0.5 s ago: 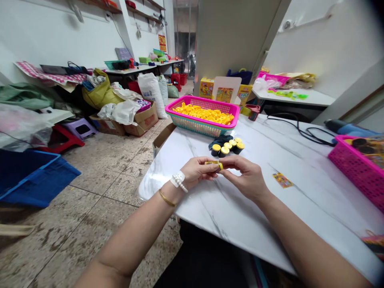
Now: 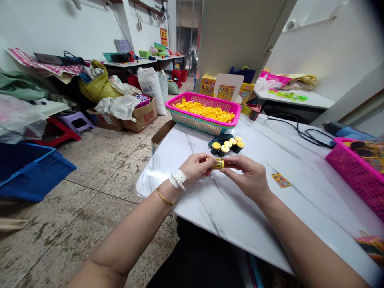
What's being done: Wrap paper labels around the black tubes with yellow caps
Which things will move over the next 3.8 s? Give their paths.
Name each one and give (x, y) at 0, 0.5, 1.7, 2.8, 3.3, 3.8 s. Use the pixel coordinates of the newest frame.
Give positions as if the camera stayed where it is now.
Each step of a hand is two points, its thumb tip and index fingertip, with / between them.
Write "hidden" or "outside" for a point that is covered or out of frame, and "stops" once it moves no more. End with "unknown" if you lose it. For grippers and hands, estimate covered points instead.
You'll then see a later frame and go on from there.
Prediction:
labeled black tube with yellow cap: (218, 164) (212, 168) (216, 169) hidden hidden hidden
left hand: (221, 158)/(217, 165) (220, 155)/(218, 166) (219, 153)/(218, 169) (241, 185)/(229, 187) (234, 165)/(227, 172) (234, 167)/(229, 174)
right hand: (222, 169)/(222, 161) (221, 171)/(218, 166) (224, 168)/(220, 165) outside/(279, 277) (263, 170)/(264, 174) (283, 177)/(286, 183)

